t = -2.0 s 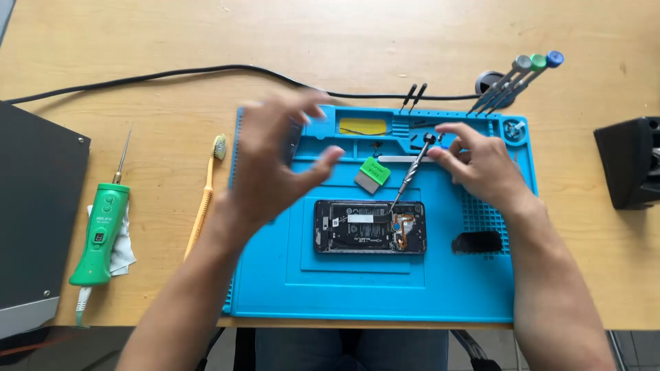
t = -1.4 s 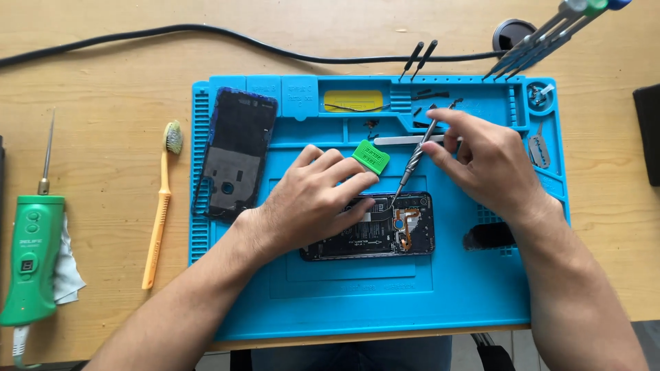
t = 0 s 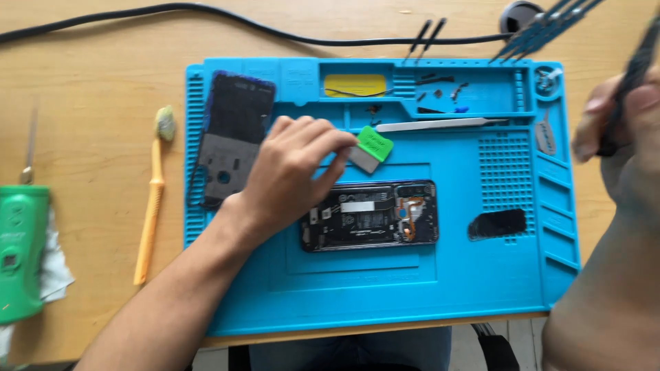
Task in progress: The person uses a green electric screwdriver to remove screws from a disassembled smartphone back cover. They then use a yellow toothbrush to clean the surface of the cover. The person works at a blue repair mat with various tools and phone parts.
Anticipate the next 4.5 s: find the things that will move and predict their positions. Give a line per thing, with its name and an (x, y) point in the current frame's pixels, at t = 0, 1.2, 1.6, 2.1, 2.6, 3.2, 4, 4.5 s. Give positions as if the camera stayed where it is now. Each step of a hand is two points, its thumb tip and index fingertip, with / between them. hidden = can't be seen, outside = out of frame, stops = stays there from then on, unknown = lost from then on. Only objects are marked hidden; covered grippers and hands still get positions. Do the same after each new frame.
silver precision screwdriver: (631, 82) (494, 131) (475, 128) (474, 128) (480, 126) (479, 125) (488, 120) (497, 118)
small green scraper: (370, 150) (370, 150) (368, 152) (320, 143) (328, 144) (338, 164) stops
opened smartphone body: (369, 216) (371, 218) (369, 230) (369, 230) (369, 230) (375, 231) (387, 219) (368, 221)
left hand: (351, 148)/(351, 145) (368, 260)/(359, 182) (361, 170)/(376, 114) (321, 160)/(332, 128) (339, 161)/(356, 137) (368, 261)/(382, 189) (353, 187)/(353, 208) (337, 235)/(350, 199)
right hand: (639, 93)/(603, 102) (484, 141)/(486, 133) (468, 142)/(467, 121) (464, 141)/(470, 120) (469, 141)/(476, 117) (468, 139)/(475, 118) (473, 132)/(484, 113) (480, 128)/(486, 110)

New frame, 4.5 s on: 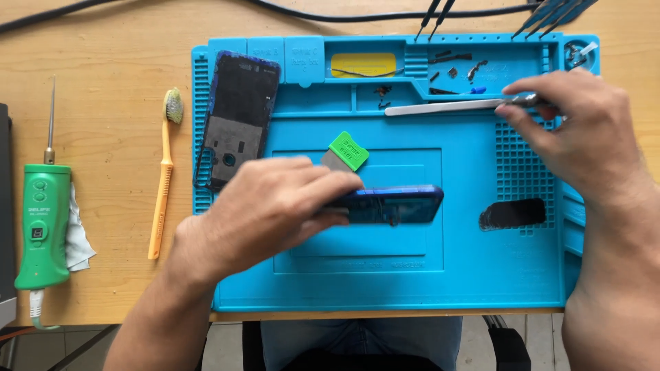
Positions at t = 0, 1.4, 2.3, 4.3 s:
silver precision screwdriver: (522, 100) (461, 148) (457, 148) (492, 185)
opened smartphone body: (373, 206) (358, 233) stops
green electric rotary tool: (43, 227) (43, 227) (43, 227) (14, 214)
left hand: (342, 219)/(354, 183) (388, 160)/(384, 128) (429, 170)/(434, 141) (61, 206)/(5, 192)
right hand: (502, 111)/(510, 90) (466, 150)/(473, 142) (454, 158)/(450, 140) outside

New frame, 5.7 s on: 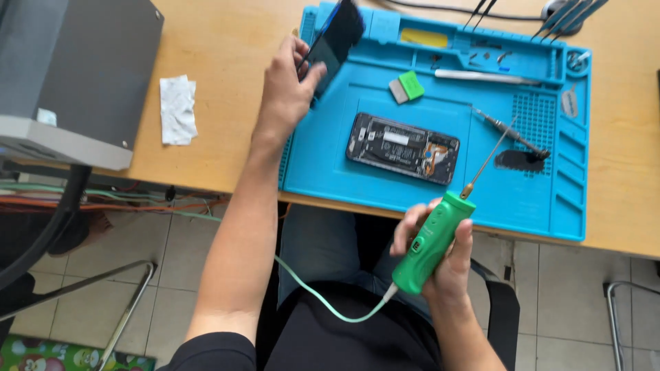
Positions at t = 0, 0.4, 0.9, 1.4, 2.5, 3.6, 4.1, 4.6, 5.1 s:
green electric rotary tool: (432, 243) (387, 290) (339, 337) (357, 327) (352, 332) (347, 336) (351, 335) (349, 333) (346, 334)
smartphone back cover: (330, 48) (286, 181) (203, 281) (197, 265) (224, 274) (230, 268) (241, 266) stops
left hand: (328, 70)/(309, 60) (295, 215)/(301, 172) (195, 309)/(257, 257) (197, 291)/(252, 241) (227, 307)/(281, 252) (229, 294)/(283, 246) (240, 289)/(292, 246) (238, 286)/(288, 247) (240, 282)/(287, 247)
right hand: (468, 223)/(428, 212) (409, 281)/(398, 257) (357, 337)/(353, 299) (407, 290)/(380, 260) (353, 337)/(355, 295) (348, 342)/(348, 299) (353, 339)/(353, 295) (349, 338)/(348, 296) (344, 340)/(345, 298)

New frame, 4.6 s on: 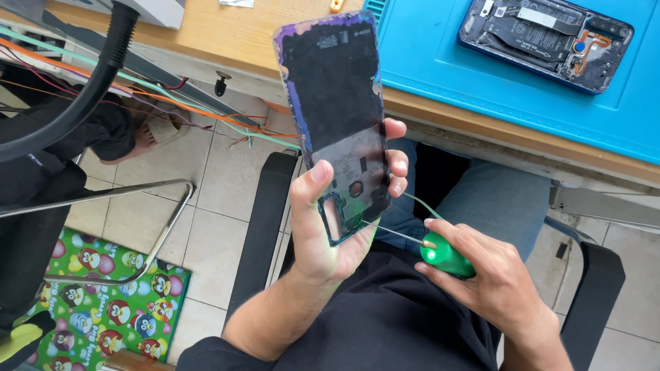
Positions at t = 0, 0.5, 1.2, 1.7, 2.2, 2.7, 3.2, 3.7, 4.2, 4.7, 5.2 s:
green electric rotary tool: (448, 255) (443, 256) (436, 261) (437, 259) (421, 273) (421, 273) (422, 272) (421, 272) (422, 266) (423, 269) (419, 273)
smartphone back cover: (333, 127) (337, 128) (333, 127) (343, 127) (286, 139) (300, 134) (293, 137) (277, 147) (260, 149) (268, 145) (270, 144)
left hand: (325, 161)/(388, 128) (325, 158)/(387, 129) (319, 158)/(388, 129) (331, 158)/(401, 131) (268, 171)/(324, 124) (275, 167)/(334, 121) (270, 168)/(319, 121) (254, 179)/(314, 143) (248, 184)/(305, 150) (260, 176)/(310, 146) (264, 173)/(310, 143)
right hand: (419, 270)/(429, 221) (414, 272)/(424, 223) (407, 279)/(416, 229) (409, 275)/(419, 226) (397, 291)/(401, 241) (397, 291)/(400, 241) (396, 292)/(401, 242) (398, 288)/(404, 241) (400, 284)/(406, 236) (399, 287)/(405, 239) (396, 293)/(402, 243)

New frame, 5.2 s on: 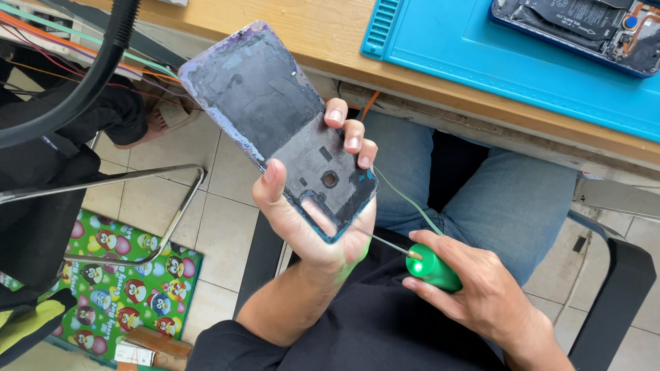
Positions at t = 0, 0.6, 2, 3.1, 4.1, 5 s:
green electric rotary tool: (433, 268) (431, 268) (461, 255) (478, 253) (499, 253) (489, 263)
smartphone back cover: (279, 131) (285, 130) (290, 130) (324, 130) (345, 139) (343, 139)
left hand: (273, 162)/(323, 130) (278, 162)/(328, 134) (276, 162)/(335, 136) (304, 150)/(372, 87) (320, 152)/(391, 90) (319, 150)/(386, 91)
right hand: (409, 287)/(416, 236) (406, 288)/(412, 238) (434, 270)/(442, 223) (450, 271)/(460, 218) (472, 274)/(479, 215) (462, 283)/(469, 227)

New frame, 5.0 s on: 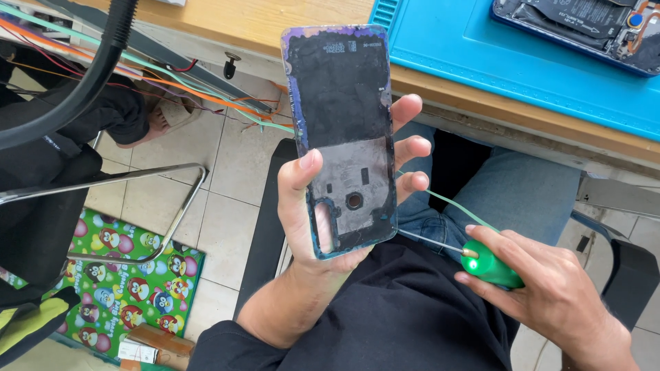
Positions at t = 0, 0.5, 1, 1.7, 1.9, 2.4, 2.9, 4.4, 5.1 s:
green electric rotary tool: (491, 265) (488, 265) (488, 264) (488, 267) (487, 268) (471, 275) (470, 273) (431, 268) (433, 272)
smartphone back cover: (341, 141) (338, 141) (336, 146) (337, 146) (339, 146) (339, 143) (339, 146) (311, 177) (307, 184)
left hand: (317, 152)/(386, 92) (315, 150)/(379, 92) (316, 147)/(370, 95) (317, 149)/(372, 97) (318, 149)/(373, 96) (320, 154)/(369, 89) (319, 158)/(370, 96) (185, 198)/(242, 89) (197, 216)/(243, 104)
right hand: (463, 285)/(470, 228) (460, 284)/(468, 230) (460, 283)/(468, 228) (461, 286)/(466, 231) (460, 287)/(466, 233) (446, 295)/(450, 243) (450, 288)/(450, 239) (410, 285)/(416, 237) (407, 290)/(415, 239)

